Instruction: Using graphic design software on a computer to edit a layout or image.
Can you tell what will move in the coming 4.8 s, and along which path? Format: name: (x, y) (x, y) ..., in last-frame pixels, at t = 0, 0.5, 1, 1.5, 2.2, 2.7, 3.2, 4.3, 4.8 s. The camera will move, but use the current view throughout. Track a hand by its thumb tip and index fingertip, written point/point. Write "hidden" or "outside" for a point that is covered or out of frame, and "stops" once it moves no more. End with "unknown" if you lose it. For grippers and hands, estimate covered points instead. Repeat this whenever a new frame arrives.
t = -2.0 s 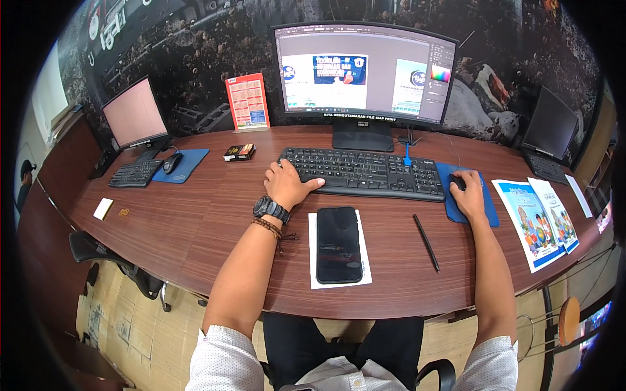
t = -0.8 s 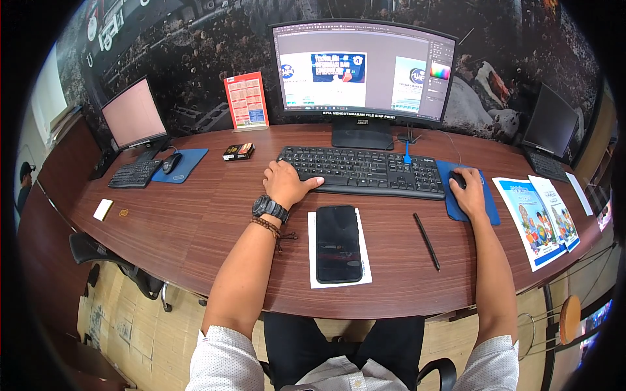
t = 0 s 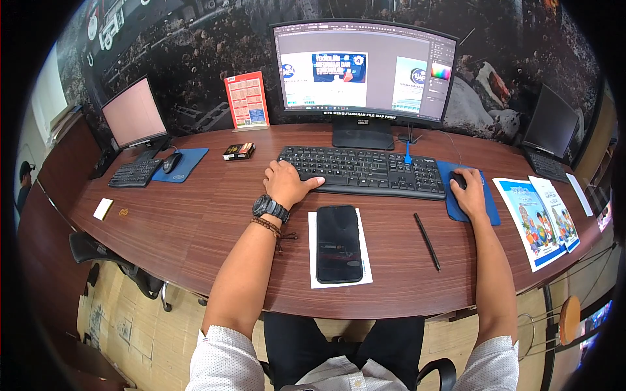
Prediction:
left hand: (322, 181)/(282, 170) (322, 181)/(282, 170) (323, 182)/(290, 167) (322, 182)/(286, 167) (319, 183)/(303, 169) (319, 180)/(304, 169) (320, 179)/(303, 171) (319, 180)/(291, 169) (321, 180)/(293, 167)

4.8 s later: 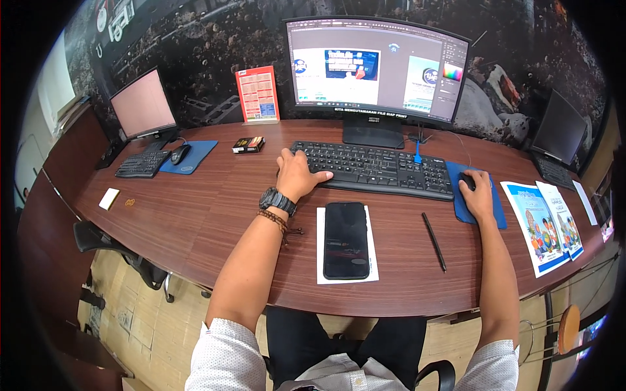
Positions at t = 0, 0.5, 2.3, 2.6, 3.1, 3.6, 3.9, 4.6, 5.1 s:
left hand: (329, 176)/(301, 163) (329, 177)/(305, 171) (341, 176)/(316, 157) (339, 177)/(314, 158) (341, 177)/(317, 161) (340, 177)/(317, 161) (340, 178)/(316, 160) (340, 177)/(316, 159) (290, 116)/(241, 105)

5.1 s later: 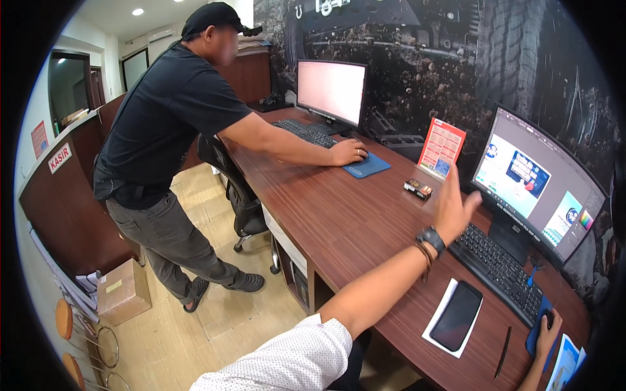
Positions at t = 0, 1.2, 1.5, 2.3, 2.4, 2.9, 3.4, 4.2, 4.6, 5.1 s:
left hand: (478, 194)/(449, 160) (470, 259)/(456, 219) (470, 259)/(456, 220) (470, 260)/(456, 222) (470, 260)/(456, 221) (468, 176)/(430, 150) outside/(449, 385) outside outside outside/(424, 388)

